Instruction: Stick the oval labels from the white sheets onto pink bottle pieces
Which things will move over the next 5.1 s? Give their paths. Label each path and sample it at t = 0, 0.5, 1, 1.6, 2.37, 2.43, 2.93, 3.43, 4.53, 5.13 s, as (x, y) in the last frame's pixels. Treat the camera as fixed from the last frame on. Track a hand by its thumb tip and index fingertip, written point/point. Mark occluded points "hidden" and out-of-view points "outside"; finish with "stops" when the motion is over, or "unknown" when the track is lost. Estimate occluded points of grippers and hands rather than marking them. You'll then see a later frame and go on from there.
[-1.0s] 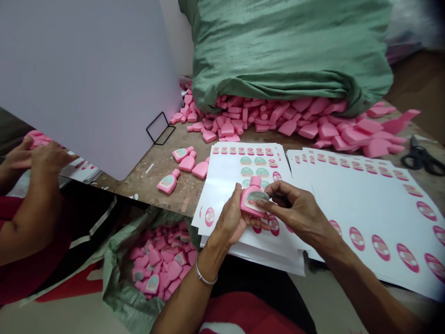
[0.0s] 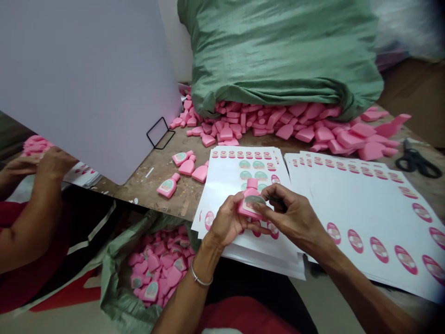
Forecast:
pink bottle piece: (250, 201) (248, 203) (247, 198) (258, 203) (251, 213) (234, 206) (186, 188) (177, 197) stops
small black blade tool: (277, 201) (271, 203) (262, 203) (280, 188) (271, 180) hidden hidden hidden (266, 200) (285, 196)
green oval label: (254, 202) (251, 205) (249, 201) (259, 204) (253, 212) (235, 205) hidden hidden hidden hidden
green oval label: hidden hidden hidden hidden hidden (250, 201) (250, 201) (250, 201) (250, 201) (258, 195)
left hand: (244, 193)/(260, 197) (240, 189)/(260, 196) (256, 214)/(259, 198) (262, 219)/(269, 204) (260, 216)/(259, 203) (238, 207)/(237, 196) (195, 175)/(193, 166) (232, 177)/(233, 176) (245, 197)/(245, 197) (231, 191)/(239, 191)
right hand: (257, 202)/(262, 202) (255, 203)/(260, 204) (257, 205)/(261, 199) (262, 203)/(266, 177) (266, 175)/(263, 180) (270, 159)/(269, 163) (282, 130)/(286, 131) unknown

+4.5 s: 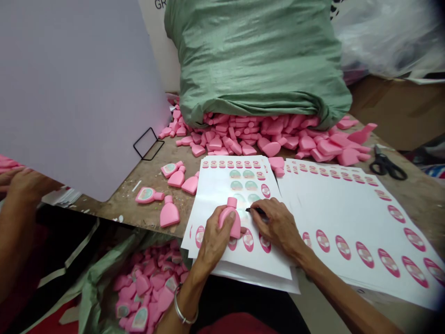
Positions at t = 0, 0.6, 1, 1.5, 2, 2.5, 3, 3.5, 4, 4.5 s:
pink bottle piece: (230, 219) (227, 216) (230, 217) (230, 218) (229, 216) (215, 224) (180, 198) (183, 203) stops
pink bottle piece: hidden hidden hidden hidden hidden hidden (249, 141) (223, 201) (231, 203) (230, 203)
small black blade tool: (257, 212) (274, 209) (258, 218) (256, 218) (254, 216) (254, 184) (256, 141) (264, 188) (256, 195) (253, 195)
green oval label: (243, 215) (249, 209) (232, 219) (232, 219) (230, 219) (217, 224) (180, 197) (183, 202) stops
left hand: (235, 211)/(236, 210) (221, 206)/(229, 204) (212, 205)/(229, 198) (210, 205)/(230, 199) (237, 221)/(233, 200) (219, 225)/(220, 209) (189, 191)/(184, 179) (228, 192)/(231, 194) (235, 194)/(236, 196) (234, 195)/(236, 197)
right hand: (253, 211)/(252, 210) (255, 209)/(258, 207) (244, 217)/(240, 211) (243, 218)/(239, 212) (243, 216)/(242, 206) (238, 184)/(240, 179) (244, 145)/(256, 144) (256, 187)/(256, 187) (249, 195)/(251, 196) (247, 195)/(249, 194)

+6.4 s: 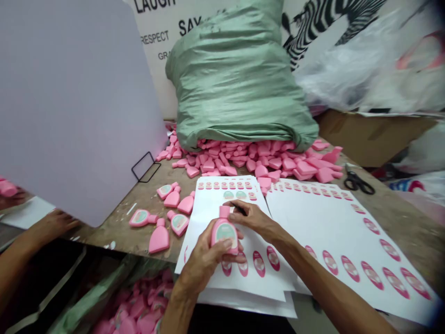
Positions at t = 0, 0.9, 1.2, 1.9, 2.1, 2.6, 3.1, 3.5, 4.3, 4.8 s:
pink bottle piece: (225, 234) (181, 218) stops
pink bottle piece: hidden (277, 175) (283, 173) (243, 222) (243, 217) stops
small black blade tool: (238, 209) (288, 183) (301, 182) (269, 204) (262, 206) (265, 210) (264, 211) (264, 210) (262, 210) (275, 213)
green oval label: (230, 217) (230, 217) (230, 217) hidden hidden hidden hidden hidden hidden (250, 211)
left hand: (234, 239)/(235, 223) (231, 243)/(232, 231) (228, 245)/(227, 237) (254, 219)/(251, 220) (252, 207)/(247, 210) (250, 208)/(246, 210) (249, 209)/(246, 211) (248, 209)/(246, 211) (248, 208)/(246, 210) (229, 201)/(246, 208)
right hand: (230, 213)/(228, 203) (275, 182)/(284, 191) (285, 182)/(292, 187) (266, 201)/(264, 205) (258, 205)/(259, 207) (259, 210)/(261, 212) (258, 210)/(260, 213) (256, 211)/(261, 212) (254, 211)/(260, 211) (261, 210)/(258, 204)

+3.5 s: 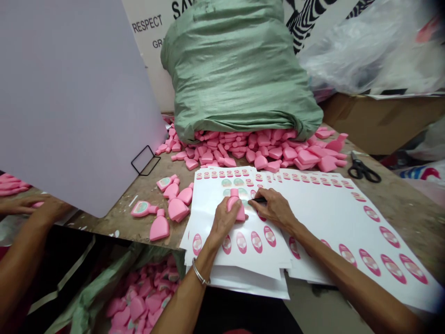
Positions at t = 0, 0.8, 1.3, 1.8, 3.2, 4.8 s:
pink bottle piece: (236, 208) (235, 207) (233, 206) (232, 209) hidden (153, 198)
small black blade tool: (259, 199) (257, 200) (267, 202) (255, 208) (243, 177) (256, 176)
white sheet with green and pink labels: (235, 219) (235, 219) (235, 219) (235, 219) (235, 219) (226, 216)
green oval label: hidden hidden (242, 203) (227, 214) hidden hidden
left hand: (242, 199)/(241, 201) (242, 198)/(240, 200) (221, 191)/(240, 198) (217, 193)/(237, 196) (165, 192)/(162, 182) (204, 196)/(198, 188)
right hand: (252, 201)/(256, 202) (250, 201)/(255, 201) (253, 199)/(251, 194) (241, 207)/(238, 202) (237, 178)/(238, 178) (253, 175)/(255, 173)

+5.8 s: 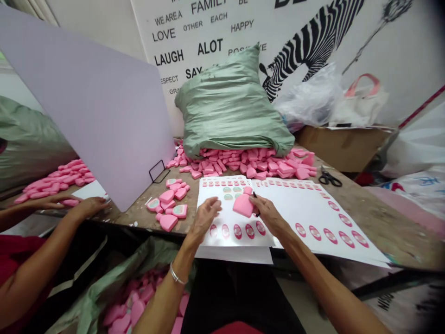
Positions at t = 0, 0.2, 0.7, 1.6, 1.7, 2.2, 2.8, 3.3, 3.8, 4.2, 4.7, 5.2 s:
pink bottle piece: (243, 205) (234, 229) (223, 226) (227, 202) (228, 205) (229, 204) (236, 190) (234, 191) stops
small black blade tool: (254, 196) (252, 202) (246, 218) (252, 189) (249, 193) (248, 192) (250, 190) (250, 192) (249, 191) (257, 182) (251, 186) (248, 186)
green oval label: (239, 198) (239, 198) (239, 198) (239, 198) (239, 198) (239, 198) hidden hidden hidden (245, 188) (236, 194) (234, 196)
left hand: (220, 202)/(219, 198) (239, 221)/(246, 220) (225, 216)/(228, 222) (229, 195)/(230, 200) (229, 196)/(232, 202) (231, 198)/(232, 201) (238, 182)/(239, 187) (236, 183)/(238, 188) (236, 183)/(238, 188) (235, 181)/(237, 186) (226, 180)/(238, 184) (224, 180)/(237, 185)
right hand: (249, 198)/(249, 206) (237, 219)/(236, 225) (247, 217)/(247, 225) (250, 188)/(251, 192) (246, 192)/(246, 192) (246, 194)/(247, 194) (249, 189)/(249, 190) (248, 191)/(249, 192) (244, 191)/(248, 191) (249, 180)/(254, 184) (240, 184)/(238, 184) (237, 184)/(236, 185)

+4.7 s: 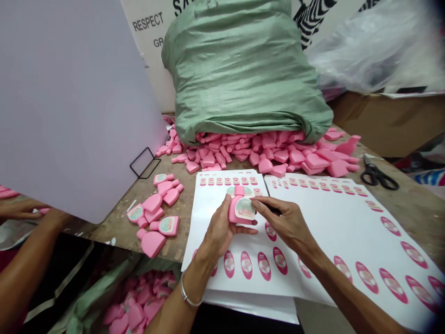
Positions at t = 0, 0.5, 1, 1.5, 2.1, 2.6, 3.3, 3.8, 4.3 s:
pink bottle piece: (241, 208) (237, 209) (235, 208) (215, 214) (178, 204) stops
pink bottle piece: hidden hidden hidden hidden (246, 184) (224, 207) stops
small black blade tool: (273, 210) (267, 210) (260, 208) (272, 180) (261, 186) (247, 197) (248, 197) (255, 193) (244, 204)
green oval label: (245, 208) (241, 210) (238, 208) (217, 217) hidden hidden hidden hidden hidden
green oval label: (234, 203) (234, 203) (234, 203) (234, 203) (234, 203) (234, 203) (236, 198) (238, 194) (225, 206)
left hand: (231, 194)/(248, 199) (228, 194)/(247, 201) (244, 208)/(245, 200) (222, 214)/(223, 208) (227, 195)/(228, 194) (228, 197)/(228, 201) (227, 198)/(228, 201) (223, 197)/(226, 200) (209, 193)/(229, 198)
right hand: (253, 204)/(248, 200) (248, 206)/(246, 202) (247, 204)/(247, 199) (257, 181)/(262, 175) (252, 184)/(254, 193) (244, 198)/(245, 199) (241, 198)/(246, 198) (241, 192)/(248, 196) (231, 202)/(228, 199)

